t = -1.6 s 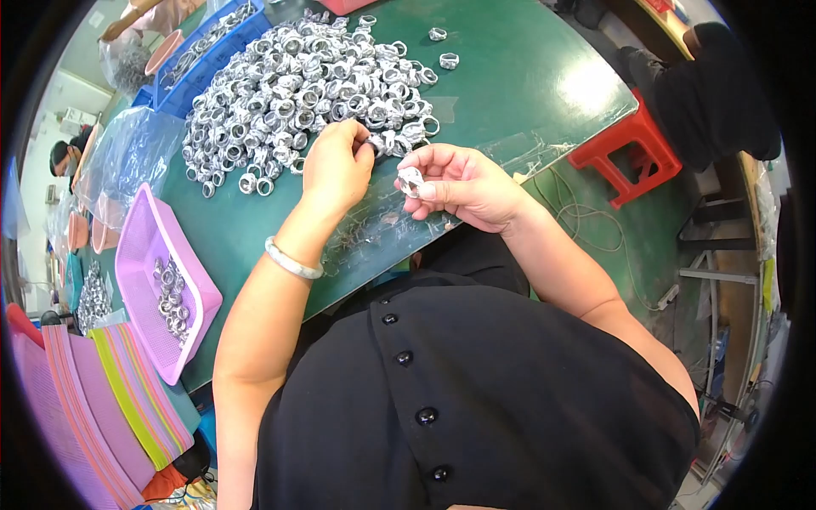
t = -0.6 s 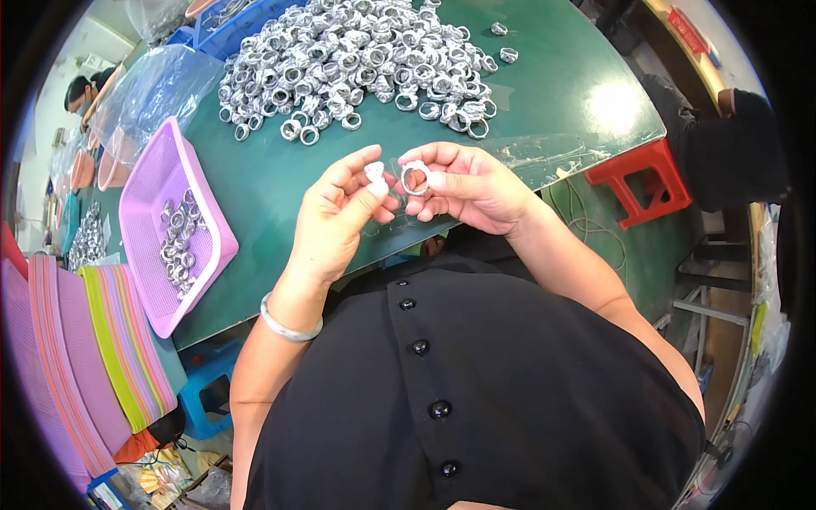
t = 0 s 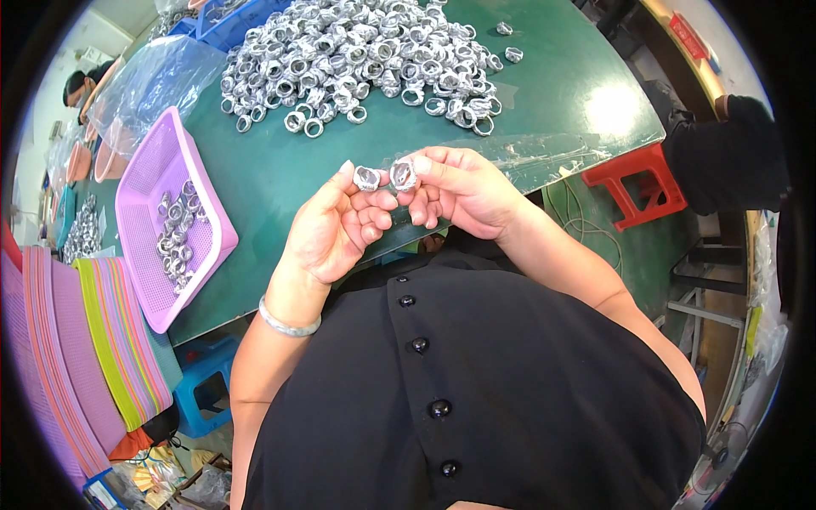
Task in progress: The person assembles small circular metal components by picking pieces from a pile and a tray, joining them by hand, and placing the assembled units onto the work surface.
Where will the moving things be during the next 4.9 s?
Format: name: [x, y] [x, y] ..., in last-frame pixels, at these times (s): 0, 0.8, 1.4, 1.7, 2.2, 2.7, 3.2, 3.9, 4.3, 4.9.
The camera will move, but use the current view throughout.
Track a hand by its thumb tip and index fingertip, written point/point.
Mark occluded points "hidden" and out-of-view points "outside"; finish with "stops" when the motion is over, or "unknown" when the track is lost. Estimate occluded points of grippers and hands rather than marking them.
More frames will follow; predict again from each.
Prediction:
silver metal ring: [403, 175] [395, 186] [328, 170] [176, 225] hidden hidden hidden hidden hidden hidden
silver metal ring: [367, 178] [361, 191] [320, 239] [271, 274] [267, 289] stops
small bunch of silver rings: hidden hidden [220, 239] [220, 239] [220, 239] [220, 239] [220, 239] [228, 234] [209, 232] [171, 219]
left hand: [343, 164]/[381, 180] [338, 173]/[383, 189] [303, 228]/[329, 221] [256, 265]/[277, 254] [252, 283]/[272, 270] stops
right hand: [421, 159]/[402, 174] [406, 168]/[391, 175] [329, 152]/[322, 158] [173, 206]/[165, 189] [222, 201]/[220, 195] [205, 206]/[187, 209] [178, 247]/[139, 259] [239, 221]/[224, 212] [218, 235]/[210, 229] [150, 209]/[163, 234]

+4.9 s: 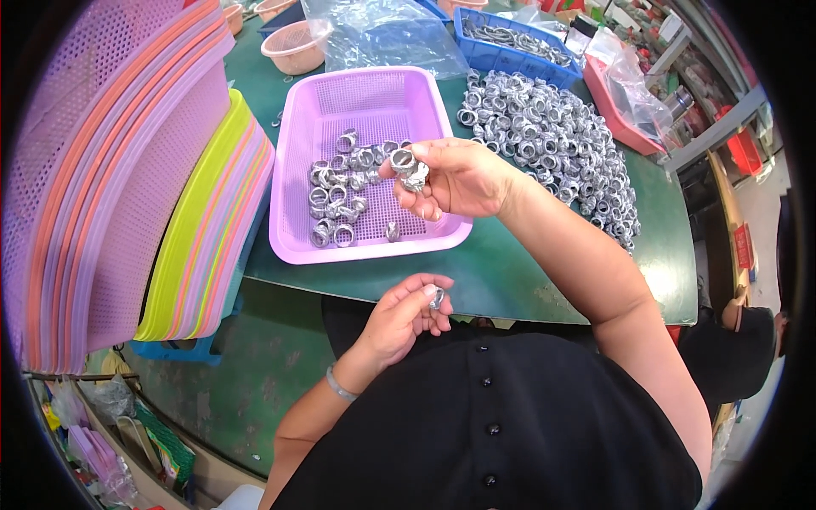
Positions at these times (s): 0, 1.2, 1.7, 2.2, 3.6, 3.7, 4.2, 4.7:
small bunch of silver rings: [411, 170] [411, 194] [408, 184] [403, 134] hidden hidden hidden hidden
small bunch of silver rings: hidden hidden hidden hidden hidden [362, 165] [352, 184] [356, 174]
right hand: [415, 143]/[385, 171] [416, 212]/[390, 153] [417, 182]/[399, 148] [380, 216]/[368, 208] [374, 183]/[377, 170] [366, 187]/[359, 164] [370, 194]/[343, 185] [372, 179]/[340, 169]

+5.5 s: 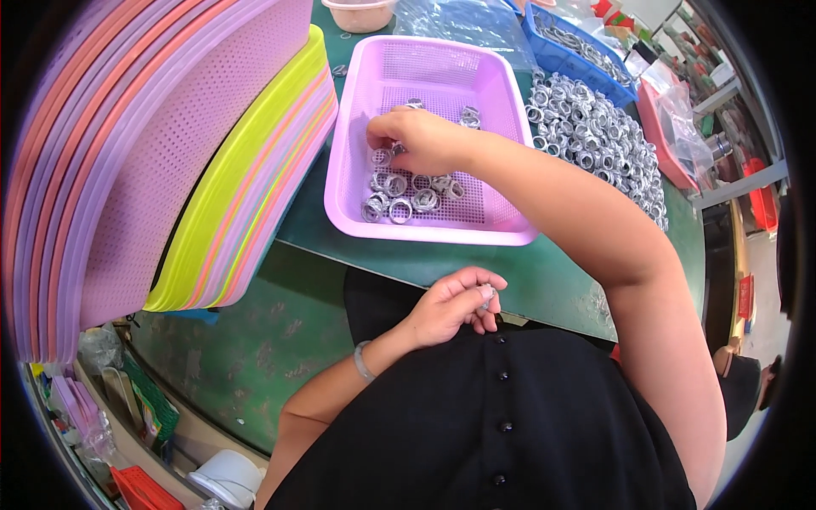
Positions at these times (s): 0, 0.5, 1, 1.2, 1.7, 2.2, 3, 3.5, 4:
small bunch of silver rings: hidden hidden [377, 205] [377, 205] [377, 205] [377, 205] [379, 204] [410, 163] [441, 144]
small bunch of silver rings: [396, 149] [435, 152] [431, 137] hidden hidden hidden hidden hidden hidden
silver metal ring: hidden hidden hidden [379, 182] [394, 165] [413, 143] hidden hidden hidden
right hand: [396, 163]/[382, 147] [427, 168]/[414, 147] [452, 157]/[417, 132] [397, 187]/[372, 169] [404, 166]/[398, 160] [421, 146]/[415, 144] [389, 215]/[366, 202] [427, 174]/[396, 155] [461, 135]/[423, 128]

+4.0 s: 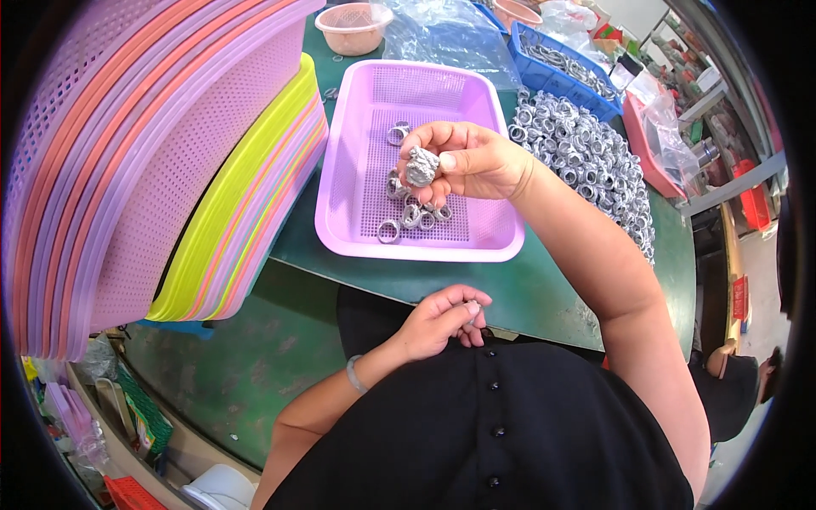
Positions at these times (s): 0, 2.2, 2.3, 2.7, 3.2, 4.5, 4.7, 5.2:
silver metal ring: [474, 307] hidden [472, 309] [476, 301] [538, 300] [560, 302] [507, 279] [488, 260]
small bunch of silver rings: [421, 167] [390, 208] [396, 203] hidden hidden hidden hidden hidden
right hand: [442, 158]/[406, 152] [410, 220]/[387, 203] [414, 218]/[388, 193] [476, 195]/[461, 164] [550, 317]/[549, 288] [562, 313]/[571, 289] [584, 263]/[594, 244] [581, 240]/[585, 223]

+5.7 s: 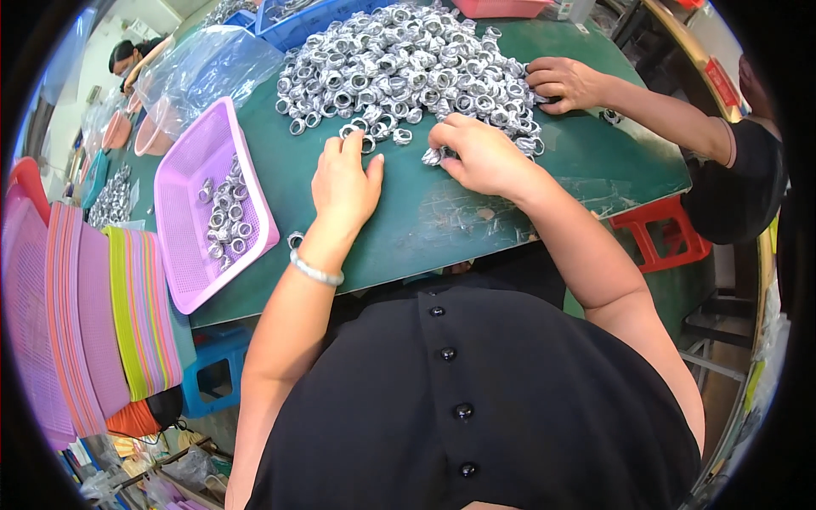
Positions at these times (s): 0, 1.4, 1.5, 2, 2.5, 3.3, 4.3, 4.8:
silver metal ring: [351, 131] [375, 210] [375, 210] [382, 209] [390, 205] [388, 202] [382, 209] [394, 212]
silver metal ring: [433, 157] [425, 179] [425, 179] [419, 189] [423, 193] [423, 192] [418, 203] [413, 209]
left hand: [375, 158]/[362, 134] [394, 222]/[381, 193] [394, 222]/[381, 194] [397, 224]/[389, 191] [397, 214]/[386, 179] [394, 217]/[379, 173] [356, 196]/[390, 198] [370, 198]/[398, 201]
right hand: [449, 162]/[436, 143] [439, 186]/[424, 167] [438, 186]/[424, 168] [424, 204]/[412, 180] [423, 209]/[409, 186] [415, 215]/[420, 182] [411, 223]/[416, 194] [409, 221]/[403, 194]

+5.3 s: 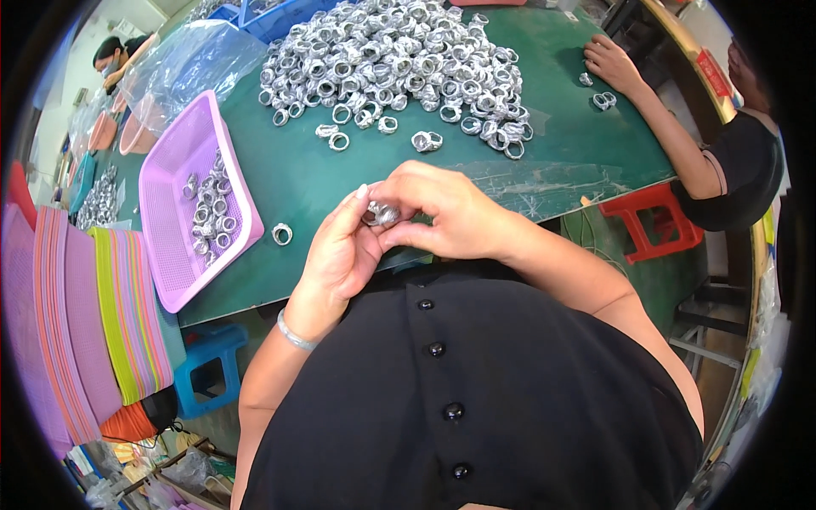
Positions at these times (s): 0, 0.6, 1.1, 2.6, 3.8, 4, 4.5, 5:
silver metal ring: [372, 214] [330, 181] [424, 145] [543, 122] [583, 69] [574, 63] [592, 70] [608, 84]
silver metal ring: [388, 214] [345, 193] [441, 148] [565, 102] [584, 76] [576, 74] [601, 82] [614, 94]
silver metal ring: [422, 142] [424, 145] [484, 131] [600, 116] [618, 82] [616, 84] [617, 94] [631, 102]
left hand: [363, 188]/[389, 187] [336, 191]/[337, 153] [451, 150]/[449, 120] [559, 99]/[563, 101] [586, 72]/[587, 52] [578, 67]/[580, 54] [597, 85]/[599, 60] [618, 94]/[612, 82]
right hand: [392, 233]/[379, 199] [429, 158]/[423, 133] [491, 134]/[474, 118] [586, 114]/[581, 98] [615, 88]/[614, 70] [614, 89]/[610, 73] [604, 87]/[606, 89] [617, 93]/[626, 87]

